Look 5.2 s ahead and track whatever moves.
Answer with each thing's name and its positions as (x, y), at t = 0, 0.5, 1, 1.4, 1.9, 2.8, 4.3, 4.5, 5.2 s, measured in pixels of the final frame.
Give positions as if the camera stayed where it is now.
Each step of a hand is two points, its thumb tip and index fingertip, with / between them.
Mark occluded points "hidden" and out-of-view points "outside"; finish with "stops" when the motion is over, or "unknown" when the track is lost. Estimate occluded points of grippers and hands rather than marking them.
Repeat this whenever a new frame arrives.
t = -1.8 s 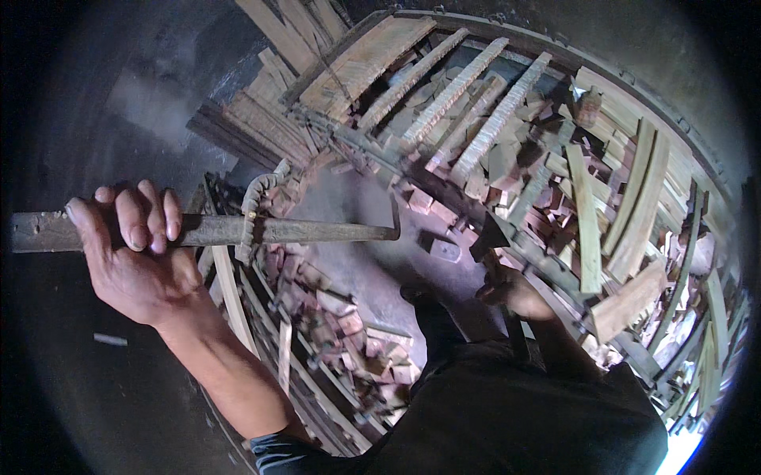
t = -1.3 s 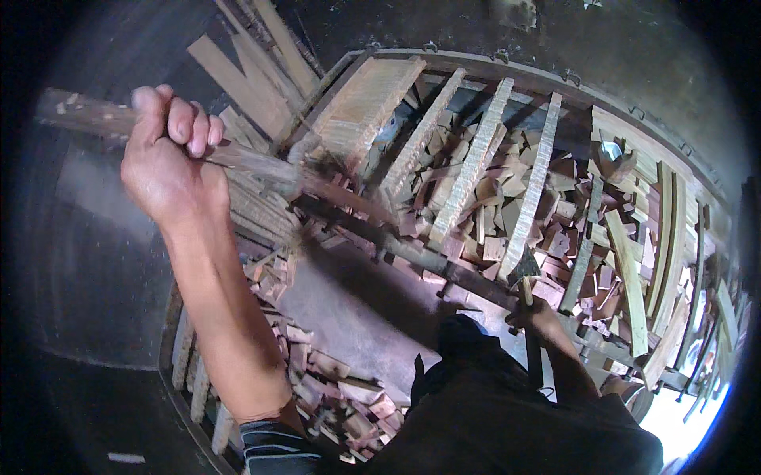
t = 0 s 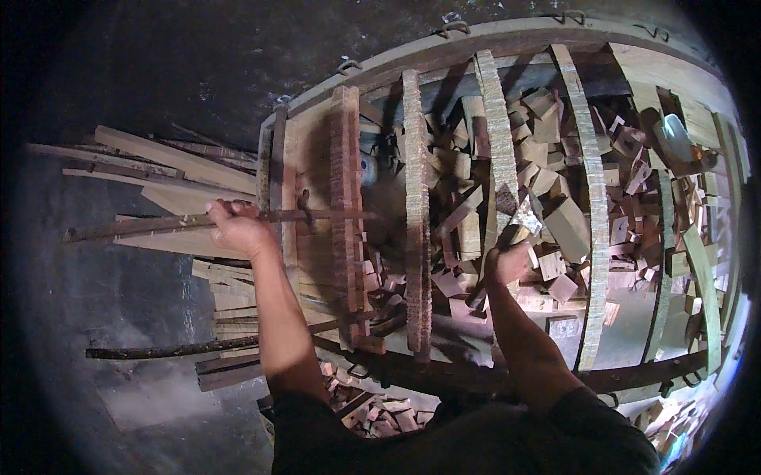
long rusty metal bar clamp: (232, 217) (231, 181) (225, 179) (216, 187) (220, 169) (229, 162) (239, 156) stops
wooden-handled hatchet hammer: (511, 235) (522, 241) (531, 244) (529, 245) (441, 238) (396, 178) (329, 196) (316, 200) (326, 194)
left hand: (208, 204)/(227, 207) (208, 174)/(217, 178) (222, 193)/(219, 194) (181, 177)/(195, 181) (178, 169)/(191, 161) (198, 149)/(199, 147) (177, 147)/(190, 139) (194, 136)/(197, 140) (200, 132)/(193, 140)
right hand: (503, 249)/(521, 243) (511, 249)/(528, 246) (517, 245)/(540, 239) (515, 245)/(528, 239) (428, 255)/(432, 247) (395, 205)/(408, 188) (353, 217)/(350, 202) (350, 219)/(339, 199) (349, 216)/(345, 196)

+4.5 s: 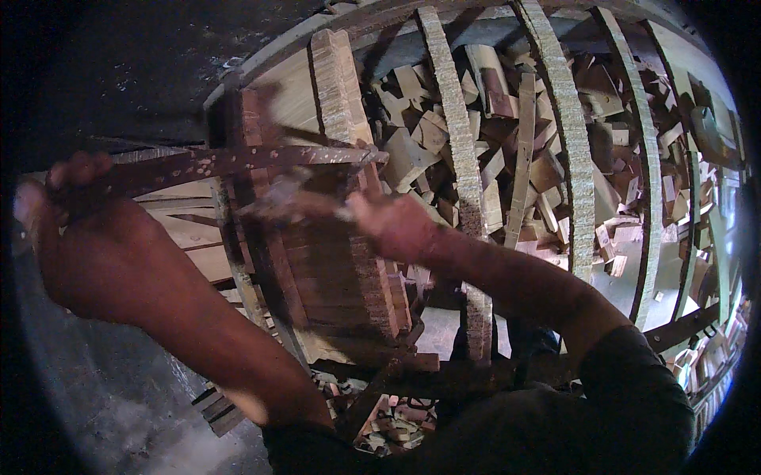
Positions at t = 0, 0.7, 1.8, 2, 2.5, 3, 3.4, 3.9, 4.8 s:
long rusty metal bar clamp: (172, 169) (180, 164) (180, 169) (177, 168) (177, 169) (228, 157) (235, 153) (239, 151) (251, 155)
wooden-handled hatchet hammer: (319, 207) (335, 195) (365, 187) (356, 189) (385, 192) (399, 149) (389, 146) (390, 199) (370, 194)
left hand: (56, 164)/(73, 168) (68, 145)/(67, 171) (66, 154)/(71, 164) (70, 162)/(65, 173) (56, 195)/(83, 163) (153, 174)/(207, 150) (140, 162)/(187, 140) (142, 155)/(191, 128) (125, 180)/(178, 161)
right hand: (379, 226)/(357, 198) (380, 224)/(368, 193) (398, 214)/(394, 186) (401, 219)/(398, 196) (421, 227)/(414, 198) (425, 180)/(427, 161) (423, 184)/(425, 163) (423, 221)/(421, 203) (409, 213)/(402, 193)

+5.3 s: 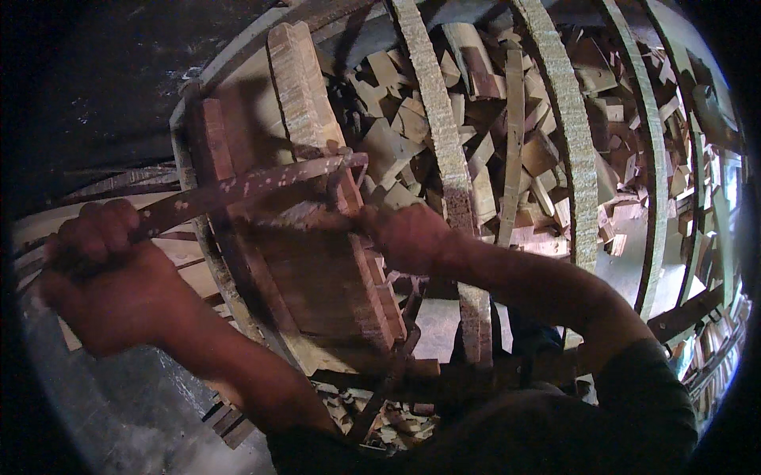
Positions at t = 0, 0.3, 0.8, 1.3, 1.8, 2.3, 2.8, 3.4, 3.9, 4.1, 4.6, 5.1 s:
long rusty metal bar clamp: (178, 208) (167, 225) (162, 225) (163, 219) (182, 198) (154, 178) (155, 207) (187, 191) (188, 193) (186, 191) (267, 197) (277, 194)
wooden-handled hatchet hammer: (329, 221) (367, 254) (387, 186) (375, 200) (389, 192) (409, 198) (400, 209) (314, 221) (327, 206) (296, 222) (405, 230) (385, 229)
left hand: (60, 271)/(90, 257) (51, 300)/(70, 273) (47, 304)/(67, 265) (46, 295)/(65, 253) (62, 252)/(124, 210) (50, 221)/(119, 183) (62, 267)/(128, 213) (55, 274)/(111, 215) (56, 261)/(113, 209) (58, 264)/(108, 222) (58, 297)/(106, 299) (48, 254)/(115, 266)
right hand: (383, 243)/(372, 212) (404, 284)/(392, 252) (378, 214)/(378, 219) (399, 224)/(391, 227) (394, 224)/(397, 231) (415, 243)/(418, 241) (423, 251)/(428, 231) (379, 238)/(369, 213) (376, 226)/(359, 191) (363, 250)/(343, 212) (399, 260)/(400, 253) (381, 260)/(385, 247)

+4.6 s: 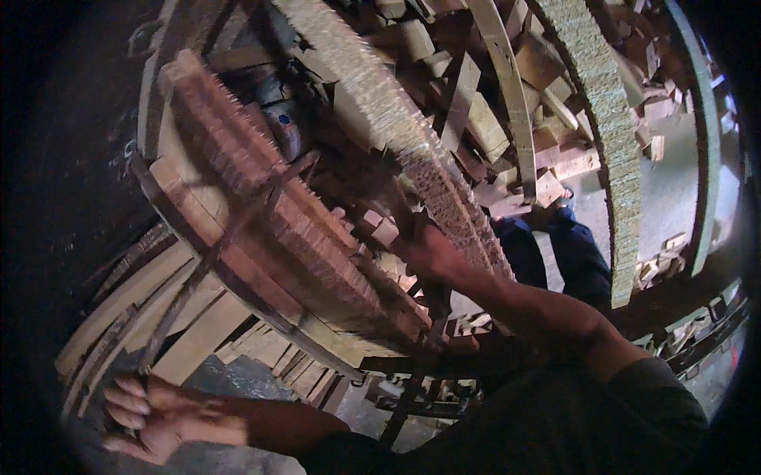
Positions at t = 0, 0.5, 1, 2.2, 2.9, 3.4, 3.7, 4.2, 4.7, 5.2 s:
long rusty metal bar clamp: (208, 261) (213, 257) (173, 339) (152, 362) (150, 376) (153, 374) (145, 378) stops
wooden-handled hatchet hammer: (392, 208) (371, 211) (329, 195) (293, 168) (322, 188) (352, 171) (286, 150) (343, 170) (324, 184) (309, 181)
right hand: (392, 249)/(396, 234) (374, 252)/(377, 232) (376, 248)/(375, 211) (348, 218)/(341, 184) (367, 222)/(368, 189) (383, 215)/(385, 184) (295, 234)/(284, 187) (339, 239)/(342, 192) (369, 223)/(366, 188) (362, 227)/(353, 184)

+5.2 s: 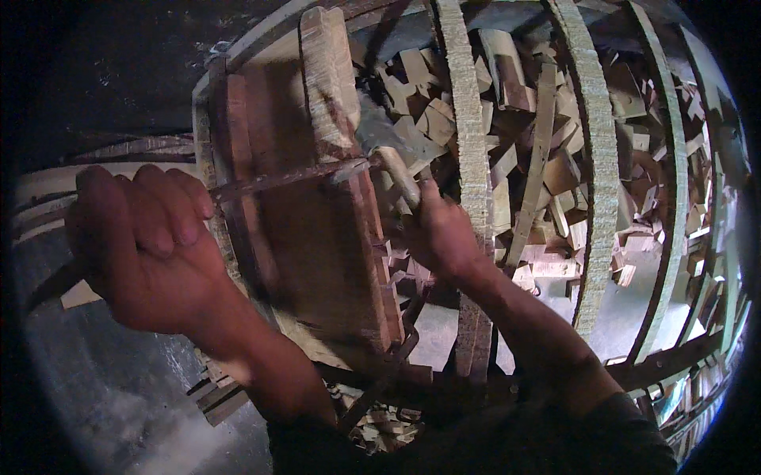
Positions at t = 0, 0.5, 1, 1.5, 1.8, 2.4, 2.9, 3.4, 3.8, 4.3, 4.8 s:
long rusty metal bar clamp: (214, 196) (221, 201) (221, 199) (218, 203) (213, 201) (232, 193) (220, 198) (214, 203) (214, 198) (215, 193) (215, 188)
wooden-handled hatchet hammer: (395, 170) (403, 172) (397, 179) (398, 184) (398, 184) (405, 175) (404, 189) (400, 190) (400, 185) (350, 214) (342, 213)
left hand: (97, 186)/(134, 228) (100, 212)/(139, 233) (151, 245)/(207, 170) (149, 245)/(221, 181) (149, 241)/(223, 180) (160, 238)/(229, 173) (143, 248)/(224, 181) (143, 249)/(225, 195) (143, 241)/(218, 185) (87, 269)/(142, 187) (86, 246)/(149, 181)
right hand: (415, 224)/(425, 189) (424, 220)/(433, 201) (422, 229)/(431, 201) (419, 232)/(428, 199) (418, 232)/(429, 198) (417, 231)/(433, 212) (415, 233)/(423, 214) (419, 234)/(427, 217) (420, 227)/(427, 206) (391, 250)/(383, 223) (382, 250)/(375, 225)

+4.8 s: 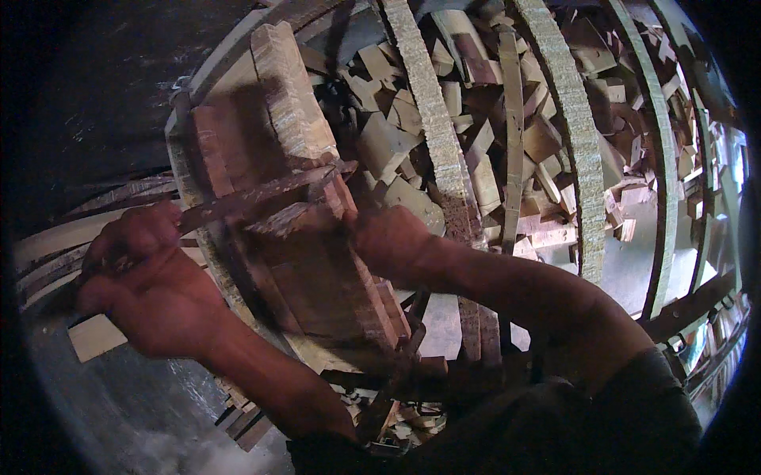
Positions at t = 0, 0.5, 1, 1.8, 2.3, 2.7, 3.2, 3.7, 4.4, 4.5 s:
long rusty metal bar clamp: (184, 220) (187, 222) (185, 219) (185, 220) (161, 227) (164, 234) (170, 228) (166, 233) (169, 228) (168, 225)
wooden-handled hatchet hammer: (321, 218) (295, 239) (331, 204) (336, 210) (371, 173) (373, 140) (379, 136) (372, 144) (375, 162) (377, 153)
left hand: (81, 295)/(125, 226) (82, 309)/(127, 254) (81, 298)/(132, 227) (82, 305)/(123, 239) (79, 301)/(122, 225) (86, 300)/(121, 235) (83, 311)/(120, 233) (84, 304)/(117, 235) (85, 301)/(117, 237) (81, 295)/(116, 221)
right hand: (367, 248)/(356, 224) (365, 255)/(352, 227) (375, 234)/(366, 206) (383, 236)/(381, 212) (389, 213)/(403, 189) (387, 208)/(405, 172) (393, 198)/(405, 171) (387, 210)/(405, 171) (404, 209)/(406, 186) (401, 206)/(405, 185)

